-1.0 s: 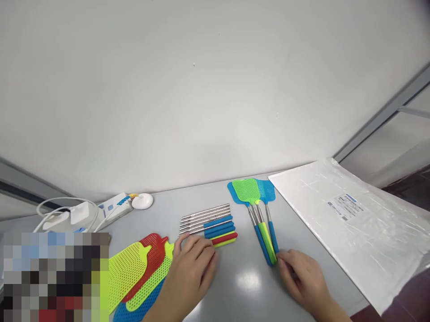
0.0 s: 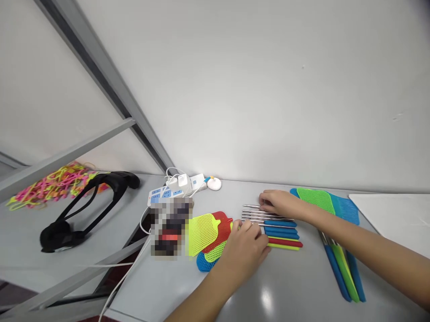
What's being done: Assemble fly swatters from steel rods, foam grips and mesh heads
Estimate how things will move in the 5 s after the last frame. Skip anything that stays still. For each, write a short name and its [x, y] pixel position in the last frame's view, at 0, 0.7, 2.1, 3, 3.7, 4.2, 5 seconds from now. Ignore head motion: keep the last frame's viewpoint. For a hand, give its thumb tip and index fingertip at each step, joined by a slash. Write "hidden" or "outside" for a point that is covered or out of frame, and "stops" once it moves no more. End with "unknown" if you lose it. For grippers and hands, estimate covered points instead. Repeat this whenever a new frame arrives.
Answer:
telescopic steel rod: [260, 207] [340, 208] [320, 261] [371, 303] outside outside [258, 275]
yellow-green foam grip: [281, 247] [281, 247] [287, 263] [251, 281] [286, 298] [287, 305] [273, 289]
left hand: [269, 247]/[262, 244] [273, 252]/[268, 253] [285, 300]/[282, 291] [268, 313]/[266, 299] outside outside outside/[296, 306]
right hand: [262, 207]/[264, 207] [336, 213]/[337, 209] [324, 268]/[323, 262] outside/[381, 310] outside outside outside/[279, 295]

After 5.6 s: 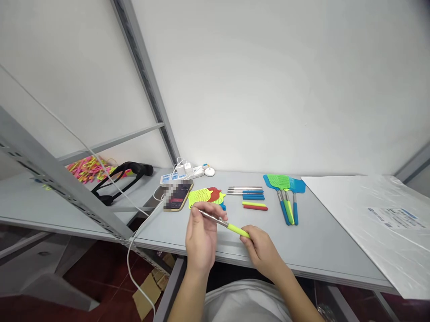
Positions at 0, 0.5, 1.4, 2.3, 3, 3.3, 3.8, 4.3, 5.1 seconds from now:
telescopic steel rod: [219, 222] [225, 234] [234, 213] [200, 214] [182, 206] [186, 205] [227, 208] [281, 221] [255, 222]
yellow-green foam grip: [239, 232] [244, 247] [253, 221] [219, 217] hidden hidden hidden hidden hidden
yellow-green mesh swatter head: [199, 197] [199, 197] [199, 197] [199, 197] [194, 200] [198, 197] [282, 189] [337, 205] [299, 206]
left hand: [196, 208]/[212, 211] [199, 213]/[215, 229] [218, 202]/[226, 209] [199, 210]/[209, 210] [184, 211]/[190, 211] [186, 210]/[192, 211] [226, 212]/[234, 216] [274, 223]/[283, 220] [250, 230]/[258, 220]
right hand: [243, 237]/[240, 240] [244, 253]/[242, 262] [260, 224]/[258, 219] [231, 216]/[232, 223] [188, 209]/[193, 193] [191, 209]/[194, 204] [297, 196]/[292, 204] [369, 219]/[364, 227] [332, 215]/[323, 223]

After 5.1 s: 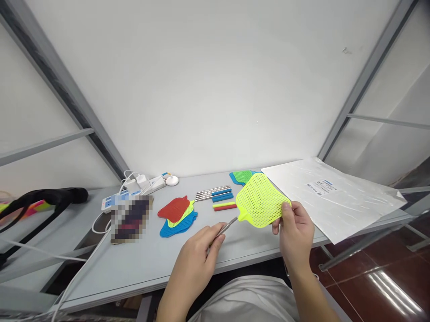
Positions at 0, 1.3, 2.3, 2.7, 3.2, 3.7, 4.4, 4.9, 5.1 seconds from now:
telescopic steel rod: [225, 228] [228, 232] [229, 231] [231, 234] [231, 239] [219, 233] [225, 233] [228, 222] [243, 212]
yellow-green foam grip: hidden hidden hidden hidden hidden hidden hidden [145, 245] [180, 222]
yellow-green mesh swatter head: [261, 200] [265, 200] [264, 202] [265, 202] [259, 207] [244, 209] [285, 198] [301, 202] [321, 202]
left hand: [222, 239]/[228, 225] [227, 239]/[232, 225] [227, 240]/[233, 228] [229, 241]/[236, 228] [230, 245]/[239, 247] [217, 237]/[222, 246] [191, 253]/[195, 263] [164, 236]/[105, 259] [163, 231]/[146, 239]
right hand: [285, 202]/[281, 210] [289, 204]/[285, 211] [288, 204]/[284, 212] [277, 205]/[274, 211] [245, 220]/[247, 230] [229, 220]/[225, 231] [262, 206]/[257, 210] [281, 199]/[276, 206] [288, 197]/[282, 203]

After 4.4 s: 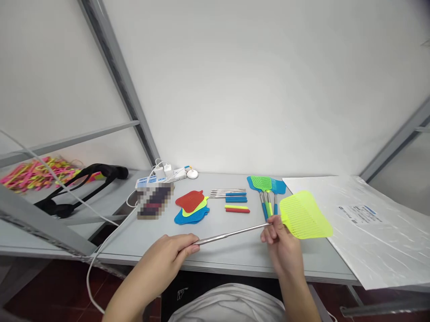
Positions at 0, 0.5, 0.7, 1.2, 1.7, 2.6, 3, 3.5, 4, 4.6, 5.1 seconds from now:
telescopic steel rod: [232, 234] [236, 225] [255, 218] [252, 221] [240, 220] [253, 221] [260, 224] [269, 222] [266, 222] [233, 225] [224, 226]
yellow-green foam grip: hidden [161, 225] [193, 212] [177, 219] [134, 220] [146, 221] [155, 223] [164, 223] [163, 227] [140, 231] [161, 227]
yellow-green mesh swatter head: [306, 216] [325, 225] [354, 231] [351, 233] [350, 219] [358, 208] [359, 206] [360, 203] [362, 201] [334, 219] [300, 222]
left hand: [198, 245]/[200, 254] [176, 222]/[130, 228] [177, 217]/[163, 221] [204, 213]/[215, 210] [158, 216]/[170, 217] [161, 217]/[173, 215] [175, 219]/[183, 223] [153, 217]/[166, 217] [153, 221]/[167, 220] [130, 230]/[144, 226] [152, 224]/[165, 221]
right hand: [276, 217]/[270, 221] [300, 215]/[292, 222] [309, 215]/[300, 220] [283, 217]/[270, 217] [298, 215]/[289, 219] [283, 215]/[275, 219] [280, 220]/[272, 224] [307, 217]/[299, 222] [297, 217]/[292, 225] [303, 214]/[297, 221] [269, 218]/[258, 216]

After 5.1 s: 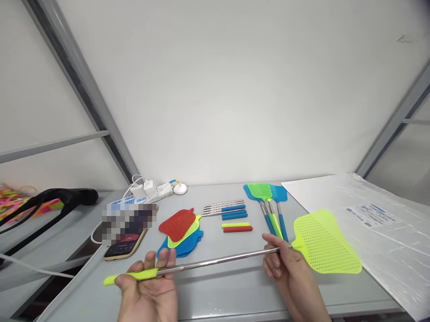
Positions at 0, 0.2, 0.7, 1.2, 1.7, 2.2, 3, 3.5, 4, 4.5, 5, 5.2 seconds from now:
telescopic steel rod: [225, 259] [203, 260] [217, 259] [238, 259] [240, 262] [249, 258] [274, 234] [276, 204] [273, 205] [264, 202] hidden hidden
yellow-green foam grip: [132, 276] [98, 287] [129, 289] [162, 277] [165, 279] [214, 272] [258, 260] [282, 226] [280, 227] hidden hidden hidden
yellow-green mesh swatter head: [325, 241] [304, 234] [296, 234] [315, 238] [341, 242] [304, 236] [303, 193] [274, 187] [269, 189] [270, 190] stops
left hand: [119, 273]/[139, 266] [88, 283]/[106, 280] [115, 290]/[148, 279] [123, 266]/[118, 278] [147, 259]/[151, 258] [219, 266]/[215, 260] [259, 278]/[259, 254] [228, 260]/[229, 248] [230, 269]/[231, 253] [231, 269]/[232, 254] [243, 268]/[237, 245] [246, 264]/[239, 241]
right hand: [283, 240]/[268, 237] [330, 231]/[309, 224] [297, 236]/[290, 241] unknown

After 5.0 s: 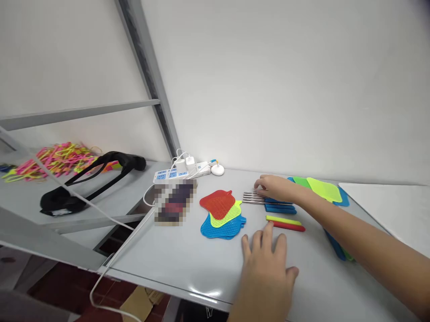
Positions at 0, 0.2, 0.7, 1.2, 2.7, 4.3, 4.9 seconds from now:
telescopic steel rod: [262, 193] [261, 191] [263, 192] [269, 178] [353, 216] [284, 220] [272, 222]
red foam grip: [288, 226] [287, 227] [287, 230] [290, 241] [289, 250] hidden hidden
left hand: [296, 267]/[287, 240] [300, 264]/[289, 236] [296, 263]/[289, 242] [293, 263]/[291, 241] [288, 249]/[292, 247] [293, 258]/[300, 249] [292, 257]/[299, 237]
right hand: [259, 190]/[256, 190] [257, 193]/[255, 193] [258, 191]/[257, 189] [264, 180]/[262, 176] [311, 217]/[320, 222] [281, 210]/[275, 231] [270, 211]/[268, 229]

